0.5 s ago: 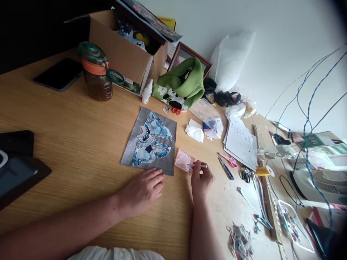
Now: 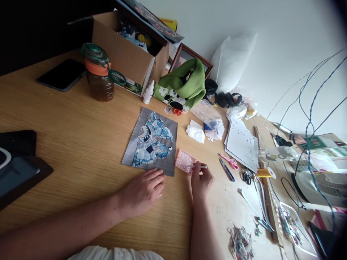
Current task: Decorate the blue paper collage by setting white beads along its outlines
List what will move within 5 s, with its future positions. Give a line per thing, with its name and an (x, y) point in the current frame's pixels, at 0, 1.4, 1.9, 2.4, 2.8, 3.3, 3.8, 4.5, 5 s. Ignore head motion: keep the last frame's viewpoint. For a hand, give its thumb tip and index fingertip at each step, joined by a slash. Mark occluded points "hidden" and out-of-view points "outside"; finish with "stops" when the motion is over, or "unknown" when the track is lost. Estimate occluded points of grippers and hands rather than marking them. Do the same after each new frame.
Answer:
white bead picker pen: (200, 167) (190, 165) (143, 161) stops
left hand: (163, 191)/(166, 186) (161, 190)/(164, 185) (157, 191)/(159, 189) (157, 192)/(161, 187) stops
right hand: (197, 161)/(194, 169) (190, 158)/(185, 163) (139, 156)/(139, 162) (136, 159)/(136, 165) (135, 160)/(136, 164) (135, 160)/(136, 164) (136, 159)/(136, 163) (138, 159)/(137, 163) (138, 158)/(138, 162)

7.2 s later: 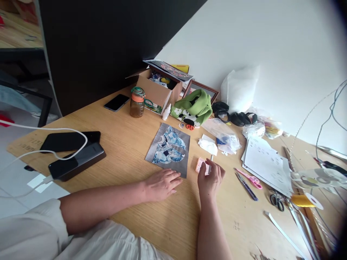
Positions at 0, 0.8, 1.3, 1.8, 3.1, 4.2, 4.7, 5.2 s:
blue paper collage on gray sheet: (169, 149) (163, 155) (158, 157) (159, 154) (163, 158) stops
white bead picker pen: (211, 162) (210, 165) (195, 160) (193, 163) hidden (192, 171) (195, 168) (210, 167)
left hand: (178, 190)/(182, 181) (154, 200)/(160, 189) (139, 198)/(142, 193) (133, 188)/(135, 183) (131, 169)/(135, 162) (133, 169)/(136, 161) (182, 233)/(173, 229) unknown
right hand: (204, 165)/(205, 160) (208, 167)/(205, 161) (190, 166)/(185, 161) (189, 170)/(185, 168) (189, 184)/(185, 189) (190, 178)/(185, 180) (187, 172)/(184, 164) (190, 177)/(196, 162)

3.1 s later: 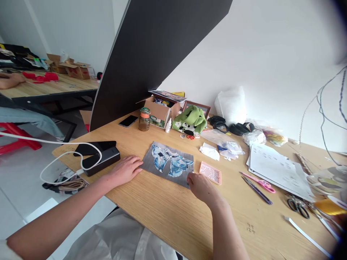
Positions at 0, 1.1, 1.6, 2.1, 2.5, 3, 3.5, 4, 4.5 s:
pink bead tray: (210, 173) (210, 173) (210, 173) (210, 173) (210, 173) (211, 173) (207, 157) (176, 143) (175, 142)
white bead picker pen: hidden (194, 169) (193, 160) (206, 159) (224, 167) (224, 165) (221, 151) (186, 135) (196, 136)
left hand: (141, 168)/(143, 164) (142, 166)/(144, 161) (189, 224)/(180, 219) unknown
right hand: (192, 180)/(189, 186) (193, 175)/(189, 178) (188, 166)/(184, 157) (192, 172)/(194, 156) (209, 181)/(214, 165) (211, 178)/(214, 164) (205, 162)/(211, 150) (175, 148)/(179, 136) (183, 146)/(188, 136)

